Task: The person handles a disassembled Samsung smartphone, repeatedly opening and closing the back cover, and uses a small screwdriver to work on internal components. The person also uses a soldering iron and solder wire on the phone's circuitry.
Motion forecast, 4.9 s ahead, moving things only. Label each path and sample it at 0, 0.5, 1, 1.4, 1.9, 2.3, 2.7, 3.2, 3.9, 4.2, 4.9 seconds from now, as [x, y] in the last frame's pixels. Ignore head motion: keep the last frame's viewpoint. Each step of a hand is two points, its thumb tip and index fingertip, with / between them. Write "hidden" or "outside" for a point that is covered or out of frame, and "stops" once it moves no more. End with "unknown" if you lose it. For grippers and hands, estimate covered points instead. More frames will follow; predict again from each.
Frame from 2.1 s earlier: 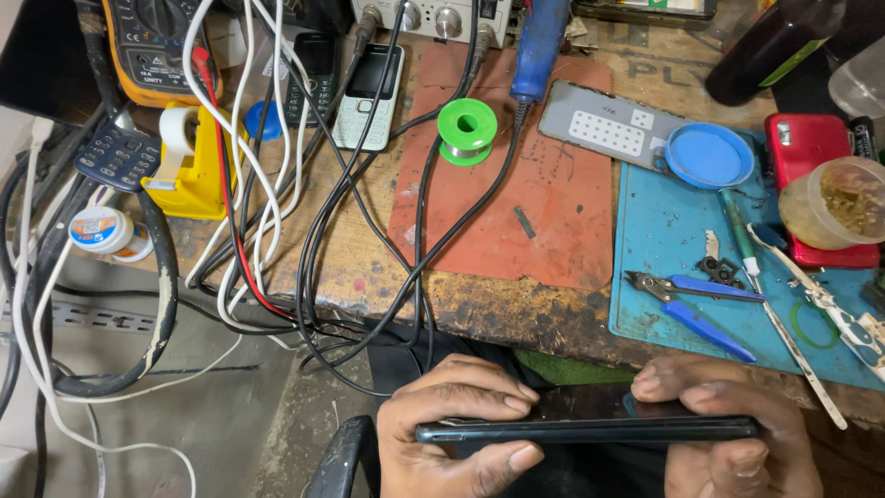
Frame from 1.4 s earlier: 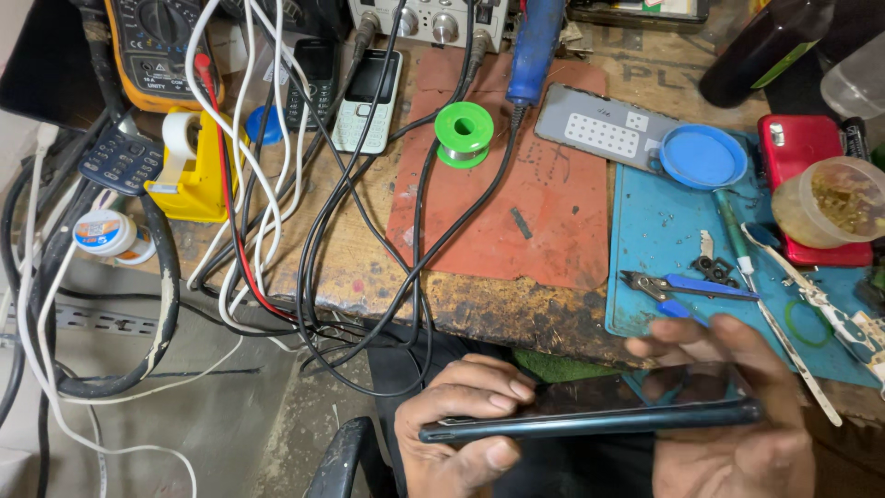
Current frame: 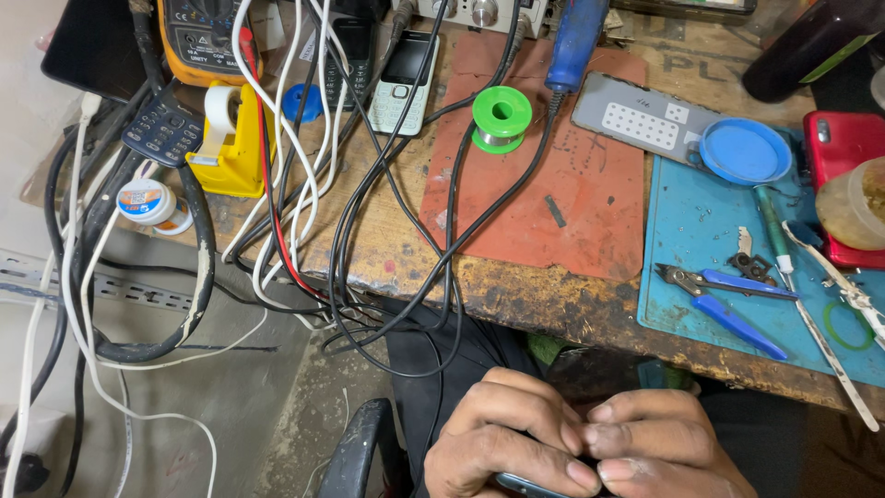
Samsung smartphone without back cover: [532, 487] [563, 414] [599, 319] [574, 314] [585, 308] [660, 331] [636, 366] [620, 374] stops
left hand: outside/[578, 476] [487, 469]/[488, 416] [522, 356]/[512, 331] [504, 355]/[493, 325] [502, 338]/[479, 322] [540, 352]/[556, 352] [577, 355]/[582, 347] [580, 372]/[576, 364] [582, 377]/[583, 345] [585, 387]/[583, 341] [587, 388]/[580, 333]
right hand: [607, 491]/[624, 464] [611, 434]/[606, 384] [551, 350]/[562, 313] [609, 349]/[632, 298] [636, 344]/[714, 264] [707, 311]/[736, 253] [665, 350]/[696, 269] [634, 368]/[673, 274] [622, 371]/[667, 274] [613, 377]/[663, 281] [615, 392]/[637, 293]

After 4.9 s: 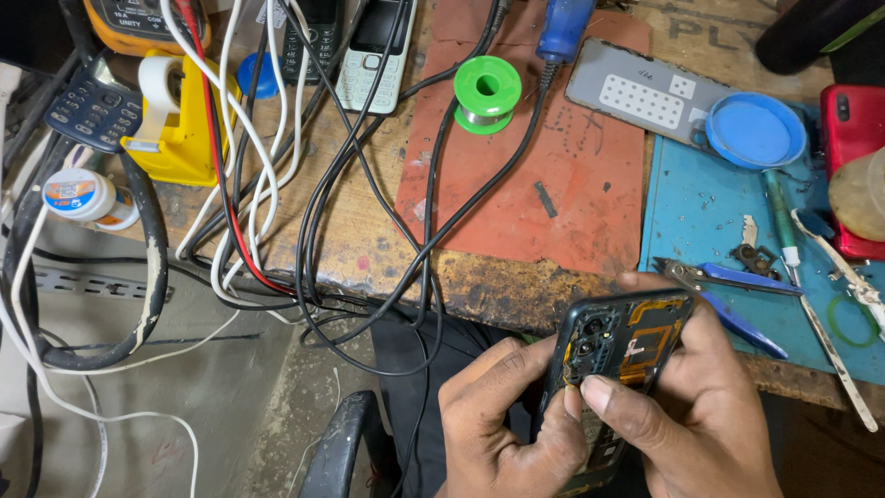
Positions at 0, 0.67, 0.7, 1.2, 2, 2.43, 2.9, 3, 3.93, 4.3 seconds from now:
Samsung smartphone without back cover: [608, 387] [574, 384] [568, 382] [569, 380] [583, 265] [541, 238] stops
green precision screwdriver: [783, 221] [783, 221] [783, 221] [783, 221] [783, 221] [783, 221] [775, 233] [773, 236] [788, 271] [730, 280]
round blue plastic lid: [755, 131] [755, 131] [755, 131] [755, 131] [755, 131] [755, 131] [755, 131] [755, 131] [729, 222] [761, 153]
left hand: [573, 389]/[568, 330] [529, 363]/[536, 323] [526, 359]/[534, 321] [533, 357]/[550, 332] [418, 278]/[432, 243] [467, 282]/[456, 223] [498, 298]/[463, 234] [498, 300]/[462, 239] [494, 308]/[464, 251] [494, 311]/[462, 253]
right hand: [602, 390]/[629, 284] [595, 393]/[588, 304] [589, 393]/[586, 308] [585, 392]/[592, 310] [618, 342]/[616, 255] [672, 263]/[697, 222] [771, 267]/[807, 255] [779, 274]/[812, 260] [743, 293]/[790, 284] [701, 292]/[732, 275]

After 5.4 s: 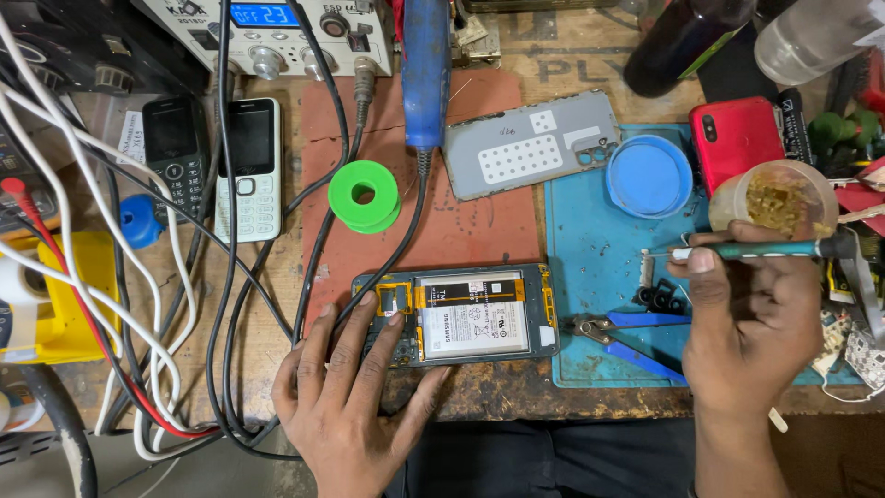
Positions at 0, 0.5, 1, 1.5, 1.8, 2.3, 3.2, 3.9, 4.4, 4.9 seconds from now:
green precision screwdriver: [758, 250] [752, 251] [514, 277] [513, 284] [512, 285] [429, 305] [426, 320] [404, 319] [582, 281] [745, 247]
left hand: [434, 369]/[391, 322] [439, 365]/[396, 317] [450, 353]/[393, 313] [453, 357]/[401, 315] [452, 355]/[401, 313] [445, 353]/[400, 309] stops
right hand: [707, 252]/[740, 239] [706, 253]/[739, 238] [491, 299]/[576, 221] [488, 308]/[554, 247] [489, 309]/[554, 248] [421, 329]/[430, 284] [405, 327]/[416, 267] [399, 330]/[385, 273] [422, 374]/[388, 299] [675, 251]/[839, 227]

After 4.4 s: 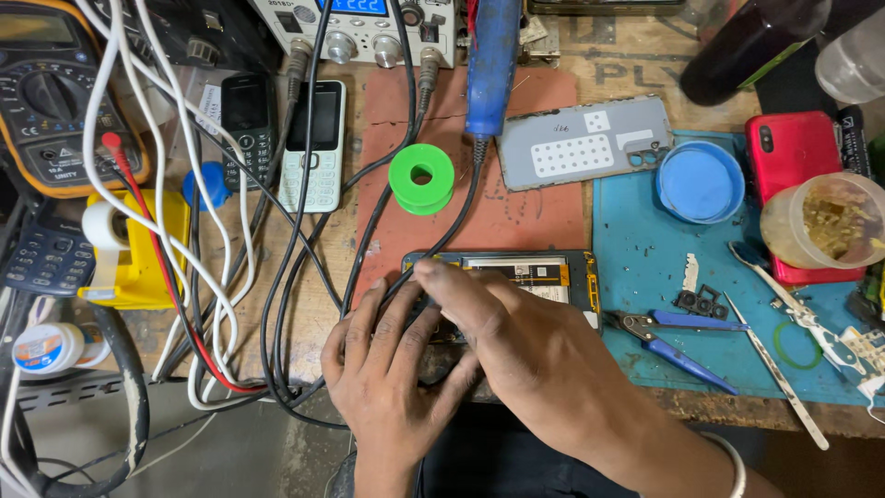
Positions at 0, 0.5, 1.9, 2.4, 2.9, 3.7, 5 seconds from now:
green precision screwdriver: [630, 279] [801, 260] [574, 226] [560, 228] [559, 230] [556, 233] [508, 229]
left hand: [473, 349]/[434, 301] [478, 348]/[434, 307] [487, 343]/[420, 285] [490, 347]/[427, 289] [488, 345]/[427, 289] [521, 344]/[455, 255] [493, 344]/[433, 278]
right hand: [461, 359]/[445, 277] [726, 259]/outside [530, 244]/[630, 186] [513, 244]/[606, 189] [510, 244]/[597, 192] [512, 249]/[604, 196] [483, 252]/[536, 185]

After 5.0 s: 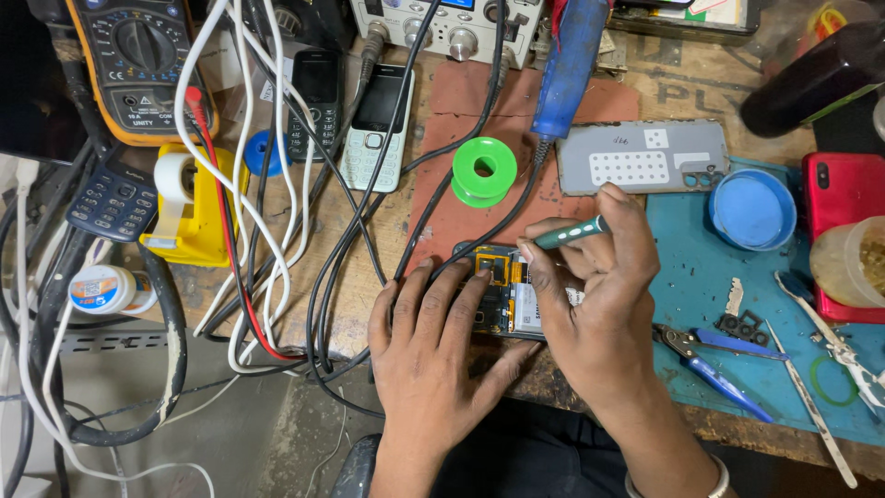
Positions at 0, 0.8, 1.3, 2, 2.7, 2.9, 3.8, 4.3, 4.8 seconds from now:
green precision screwdriver: [564, 235] [517, 239] [514, 232] [526, 225] [786, 279] [883, 323] [699, 281] [568, 235] [561, 233]
left hand: [525, 347]/[475, 275] [521, 348]/[472, 279] [514, 346]/[471, 280] [474, 348]/[432, 280] [470, 346]/[432, 278] [469, 347]/[431, 281] [484, 344]/[441, 284] [492, 343]/[447, 279] [493, 344]/[446, 282]
right hand: [531, 255]/[605, 194] [492, 261]/[530, 180] [500, 245]/[528, 169] [494, 258]/[546, 181] [705, 276]/outside [793, 313]/outside [642, 298]/[782, 267] [523, 254]/[622, 194] [520, 251]/[614, 198]

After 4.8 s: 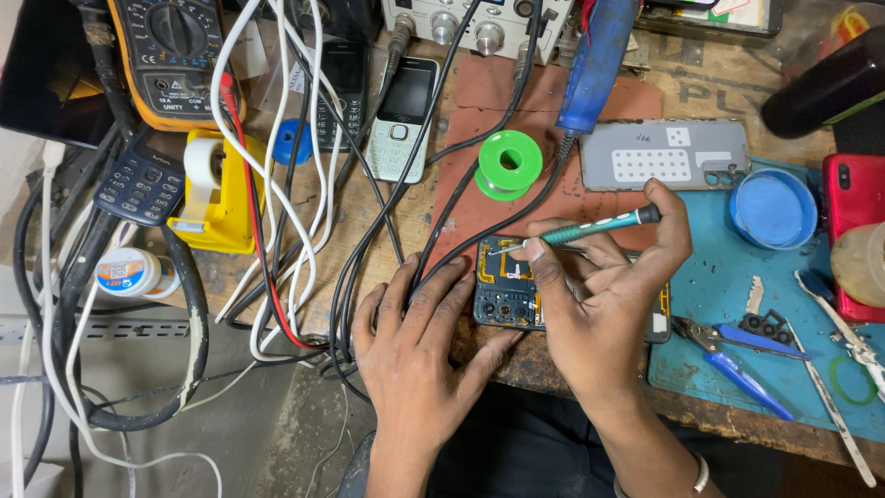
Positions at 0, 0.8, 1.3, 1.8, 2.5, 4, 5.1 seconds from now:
green precision screwdriver: [584, 230] [522, 237] [503, 220] [502, 224] [501, 221] [866, 351] [817, 312]
left hand: [511, 339]/[465, 277] [511, 339]/[464, 276] [508, 337]/[464, 273] [503, 337]/[462, 275] [499, 334]/[461, 274] [488, 339]/[447, 286] [498, 337]/[456, 283]
right hand: [540, 247]/[638, 196] [500, 250]/[563, 188] [473, 240]/[510, 166] [476, 245]/[509, 165] [464, 231]/[505, 156] [802, 356]/outside [757, 313]/outside

